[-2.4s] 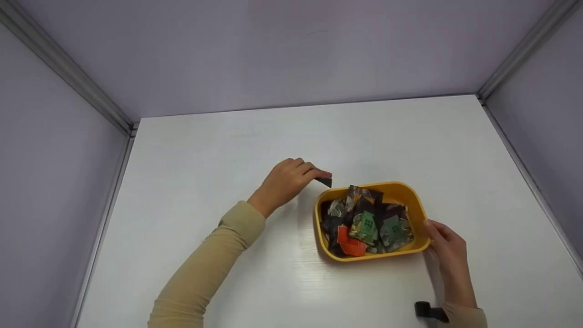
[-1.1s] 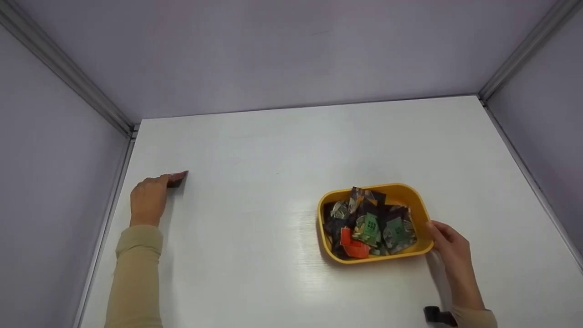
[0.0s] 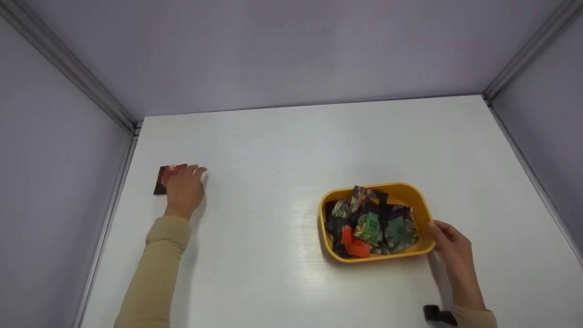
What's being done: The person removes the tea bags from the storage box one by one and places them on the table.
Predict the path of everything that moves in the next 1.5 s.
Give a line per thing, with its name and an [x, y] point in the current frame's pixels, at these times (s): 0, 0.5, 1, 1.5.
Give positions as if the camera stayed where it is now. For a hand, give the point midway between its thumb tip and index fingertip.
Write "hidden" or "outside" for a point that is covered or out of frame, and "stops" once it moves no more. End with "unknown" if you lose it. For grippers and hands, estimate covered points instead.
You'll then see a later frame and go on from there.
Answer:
left hand: [204, 174] [264, 178] [321, 194] [361, 211]

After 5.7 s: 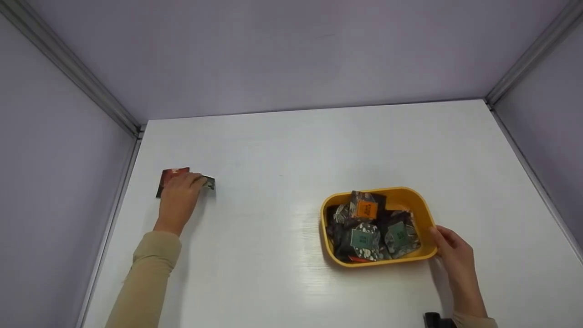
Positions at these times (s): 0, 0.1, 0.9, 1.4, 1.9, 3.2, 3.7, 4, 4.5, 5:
teal floral tea bag: [364, 241] [364, 241] [364, 241] [364, 241] [364, 241] [364, 241] [374, 244] [376, 244] [374, 237] [352, 208]

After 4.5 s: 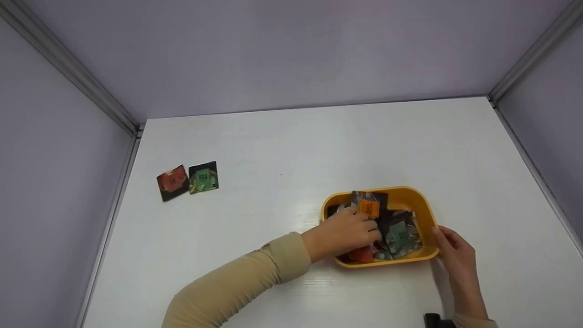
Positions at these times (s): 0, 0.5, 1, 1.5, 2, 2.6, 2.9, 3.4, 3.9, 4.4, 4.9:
teal floral tea bag: [375, 239] [353, 210] [291, 178] [254, 172] [241, 172] [238, 175] stops
left hand: [371, 235] [350, 207] [290, 179] [254, 173] [239, 172] [242, 180] [252, 178] [297, 194] [331, 213] [358, 238] [359, 244]

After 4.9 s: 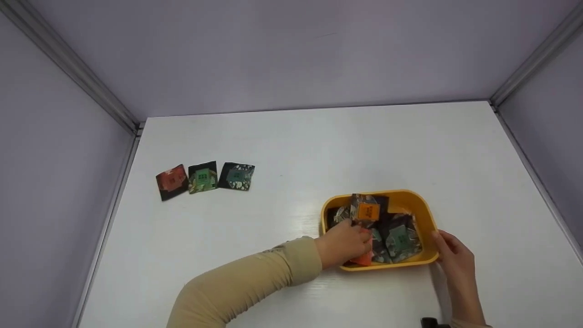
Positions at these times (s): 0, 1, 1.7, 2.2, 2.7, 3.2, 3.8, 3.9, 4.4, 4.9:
bright orange-red tea bag: [363, 253] [364, 225] [307, 186] [283, 173] [274, 171] stops
left hand: [359, 247] [359, 222] [303, 181] [282, 168] [275, 174] [279, 176] [338, 179] [354, 183] [405, 226] [403, 243]

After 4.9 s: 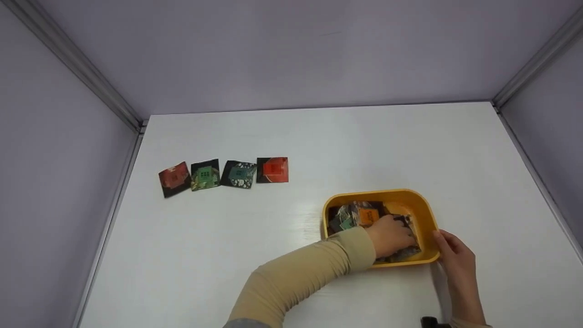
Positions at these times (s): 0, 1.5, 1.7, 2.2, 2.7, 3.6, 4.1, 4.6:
gray-green tea bag: [409, 246] [373, 171] [350, 163] [314, 158] [306, 166] [301, 168] stops
left hand: [403, 242] [367, 167] [344, 161] [309, 159] [309, 168] [341, 159] [396, 204] [407, 239]

